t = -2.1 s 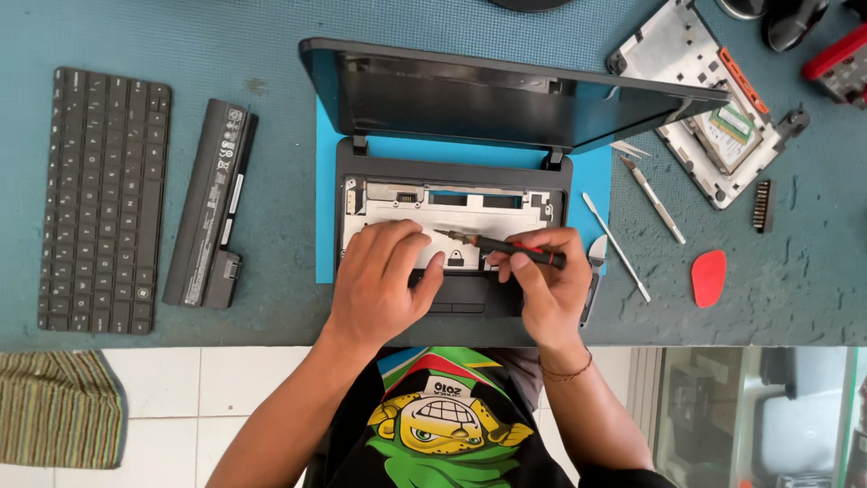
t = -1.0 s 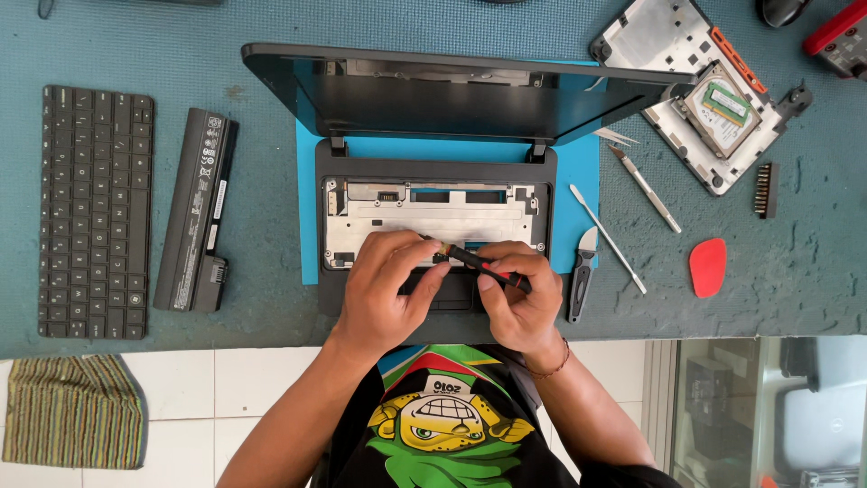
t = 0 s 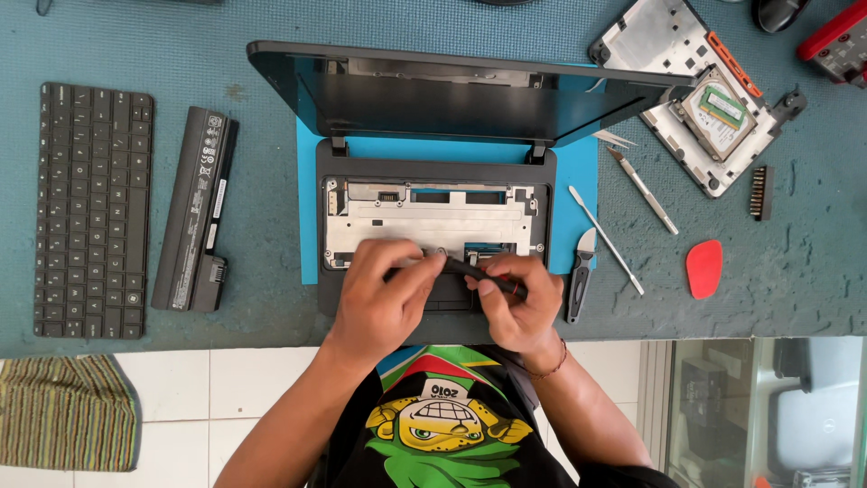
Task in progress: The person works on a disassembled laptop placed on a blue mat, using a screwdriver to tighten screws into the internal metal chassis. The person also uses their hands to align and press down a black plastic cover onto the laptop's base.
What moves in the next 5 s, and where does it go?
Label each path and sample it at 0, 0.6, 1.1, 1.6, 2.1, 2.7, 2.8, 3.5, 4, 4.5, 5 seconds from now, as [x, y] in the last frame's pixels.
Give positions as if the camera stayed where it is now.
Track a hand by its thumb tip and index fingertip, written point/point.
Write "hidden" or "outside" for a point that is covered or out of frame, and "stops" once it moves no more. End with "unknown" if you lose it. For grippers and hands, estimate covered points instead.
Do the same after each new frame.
black and red screwdriver: [474, 272] [470, 288] [515, 281] [510, 285] [492, 295] [532, 252] [555, 242] [617, 253] [597, 248] [583, 249] [568, 249]
left hand: [432, 263]/[444, 259] [436, 292]/[430, 294] [432, 254]/[426, 243] [444, 278]/[446, 271] [429, 289]/[439, 284] [483, 296]/[475, 277] [511, 317]/[508, 307] [521, 305]/[523, 311] [528, 314]/[540, 303] [544, 310]/[537, 301] [544, 309]/[535, 306]
right hand: [484, 276]/[493, 273] [473, 295]/[483, 290] [543, 287]/[548, 288] [534, 287]/[540, 288] [508, 292]/[515, 296] [560, 253]/[559, 265] [583, 253]/[580, 255] [615, 249]/[660, 245] [579, 242]/[600, 233] [594, 258]/[581, 236] [578, 260]/[566, 249]

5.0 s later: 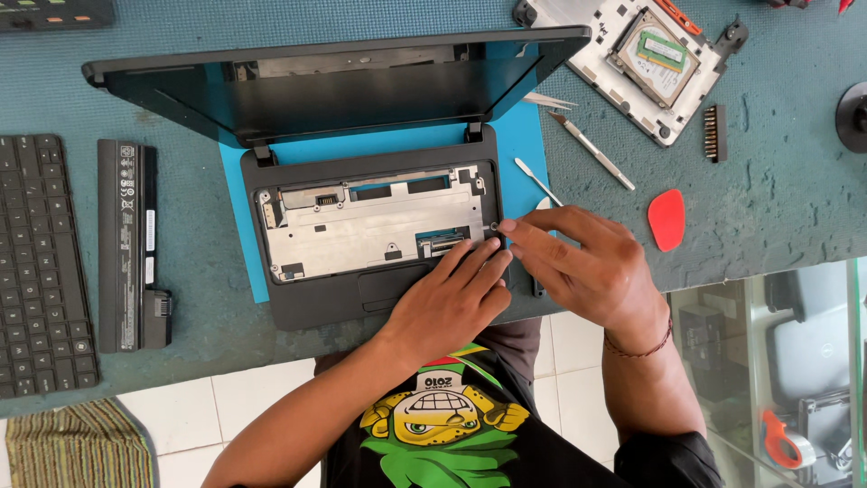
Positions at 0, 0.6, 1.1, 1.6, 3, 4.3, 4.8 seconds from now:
black and red screwdriver: [504, 228] [501, 230] [517, 227] [522, 228] [511, 231] [542, 232] [545, 222]
right hand: [517, 237]/[500, 229] [516, 233]/[504, 227] [521, 227]/[514, 202] [509, 225]/[512, 196] [512, 234]/[509, 224] [531, 220]/[555, 232] [529, 227]/[551, 207]

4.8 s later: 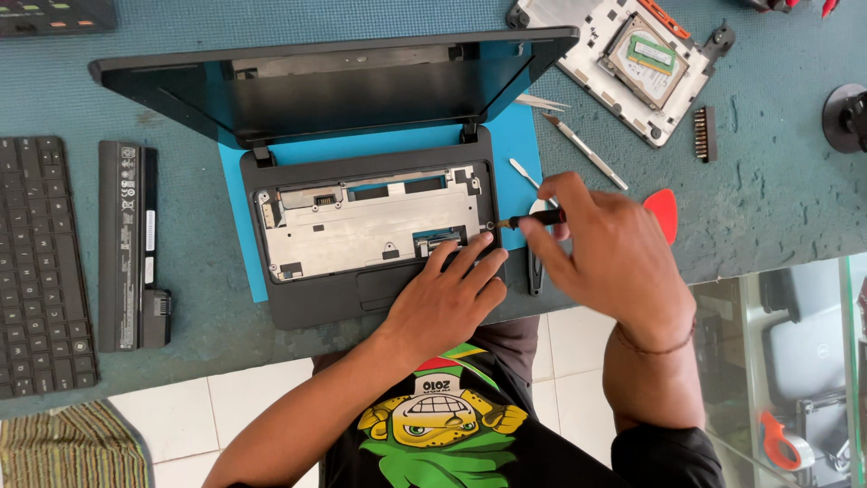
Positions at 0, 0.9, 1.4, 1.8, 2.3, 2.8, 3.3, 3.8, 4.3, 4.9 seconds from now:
black and red screwdriver: [539, 218] [533, 223] [514, 226] [517, 225] [532, 223] [518, 228] [517, 229] [528, 228] [461, 220] [425, 251]
left hand: [498, 292]/[492, 287] [502, 294]/[491, 286] [502, 293]/[492, 285] [501, 294]/[492, 286] [501, 293]/[491, 286] [503, 295]/[491, 286] [502, 294]/[490, 287] [434, 292]/[424, 286] [371, 267]/[353, 239] [379, 274]/[369, 256]
right hand: [523, 224]/[545, 204] [512, 215]/[547, 216] [501, 233]/[514, 211] [514, 232]/[521, 215] [522, 223]/[552, 221] [521, 240]/[532, 230] [522, 238]/[533, 223] [517, 233]/[534, 222] [469, 224]/[477, 213] [442, 248]/[443, 242]

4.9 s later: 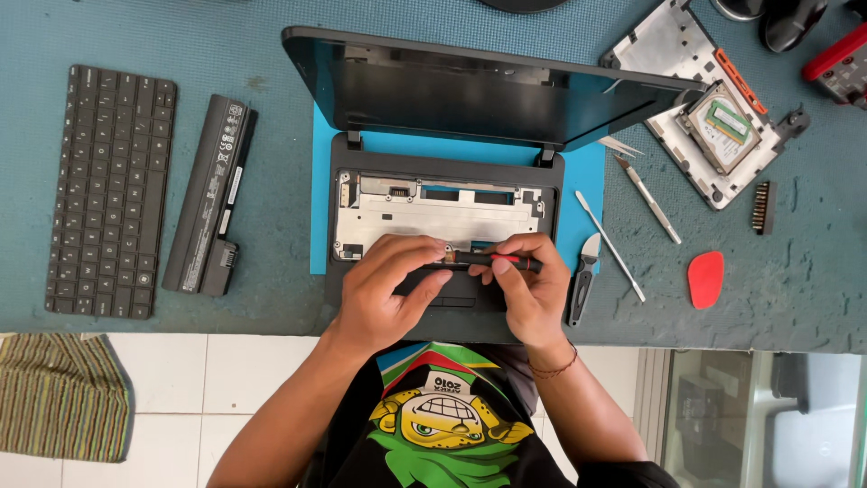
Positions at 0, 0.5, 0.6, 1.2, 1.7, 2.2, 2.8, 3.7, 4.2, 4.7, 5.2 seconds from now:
black and red screwdriver: [485, 259] [484, 262] [484, 262] [482, 266] [491, 272] [492, 273] [484, 279] [474, 254] [459, 225] [434, 189] [430, 185]
left hand: [448, 270]/[445, 251] [444, 261]/[440, 247] [445, 260]/[444, 253] [439, 259]/[445, 260] [412, 253]/[418, 251] [417, 263]/[420, 257] [422, 277]/[419, 267] [367, 245]/[359, 230] [369, 242]/[363, 226] [393, 260]/[354, 199] [397, 297]/[329, 187]
right hand: [504, 260]/[504, 254] [506, 261]/[503, 259] [504, 262]/[504, 260] [495, 274]/[498, 274] [512, 279]/[514, 278] [514, 281]/[519, 282] [514, 281]/[512, 280] [482, 263]/[502, 259] [470, 234]/[492, 233] [431, 192]/[447, 163] [432, 185]/[431, 150]

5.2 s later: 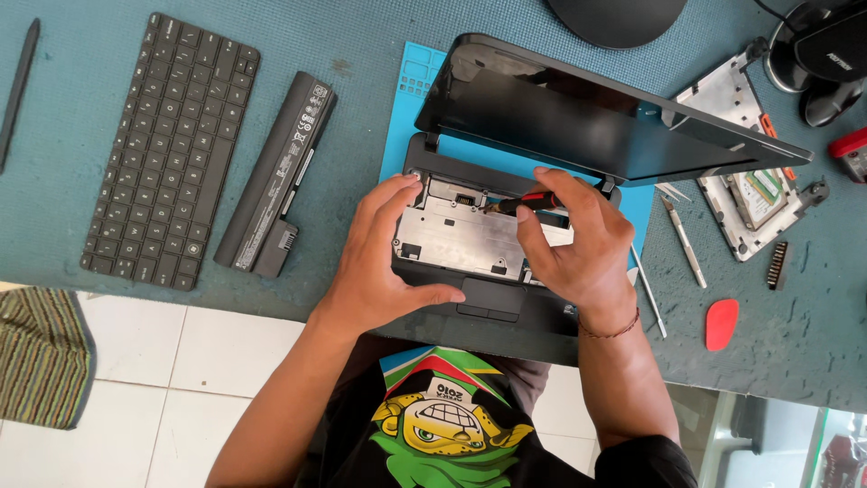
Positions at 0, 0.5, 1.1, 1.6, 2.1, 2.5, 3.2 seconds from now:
black and red screwdriver: [528, 202] [522, 205] [526, 210] [523, 225] [522, 219] [541, 210] [540, 213]
left hand: [467, 305]/[420, 186] [467, 283]/[463, 239] [466, 277]/[461, 237] [451, 258]/[447, 230] [372, 230]/[408, 217] [374, 228]/[407, 218] [436, 238]/[440, 223]
right hand: [527, 202]/[542, 169] [516, 208]/[528, 176] [525, 216]/[542, 184] [533, 231]/[563, 191] [538, 220]/[567, 178] [556, 216]/[598, 174] [558, 214]/[598, 173]

